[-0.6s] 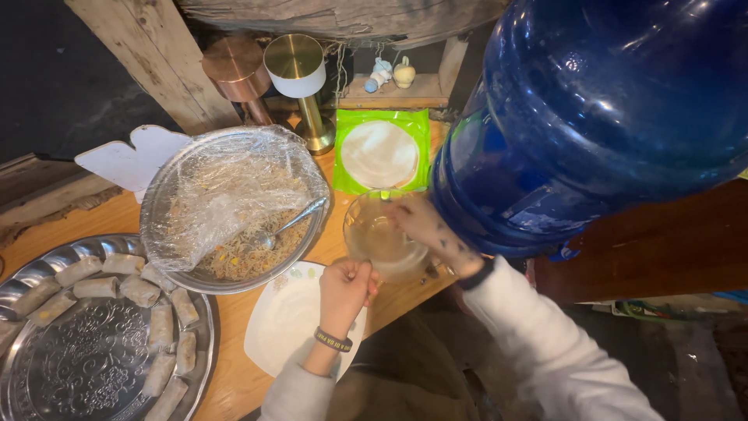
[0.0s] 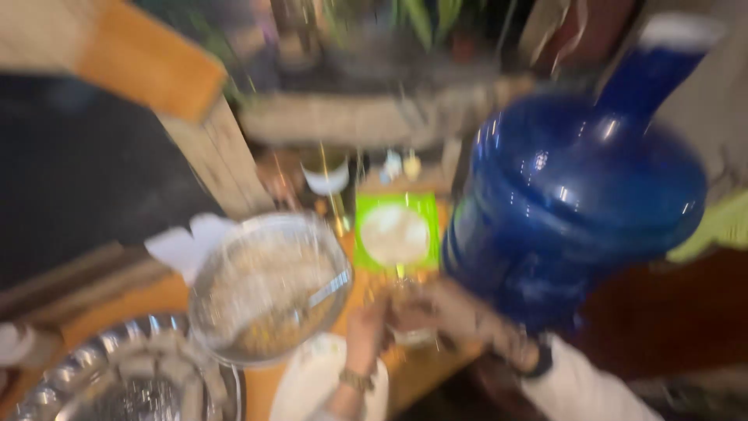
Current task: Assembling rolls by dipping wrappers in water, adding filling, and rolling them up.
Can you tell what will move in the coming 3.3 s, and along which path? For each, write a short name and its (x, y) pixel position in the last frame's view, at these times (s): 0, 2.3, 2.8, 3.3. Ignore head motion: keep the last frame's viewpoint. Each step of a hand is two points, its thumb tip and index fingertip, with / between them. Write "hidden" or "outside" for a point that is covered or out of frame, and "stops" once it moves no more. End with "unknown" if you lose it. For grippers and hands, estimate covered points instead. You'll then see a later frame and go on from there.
translucent round rice paper wrapper: (407, 306) (409, 293) (411, 300) (397, 294)
right hand: (395, 314)/(396, 315) (446, 285)/(439, 280) (451, 294)/(442, 289) (443, 300)/(435, 299)

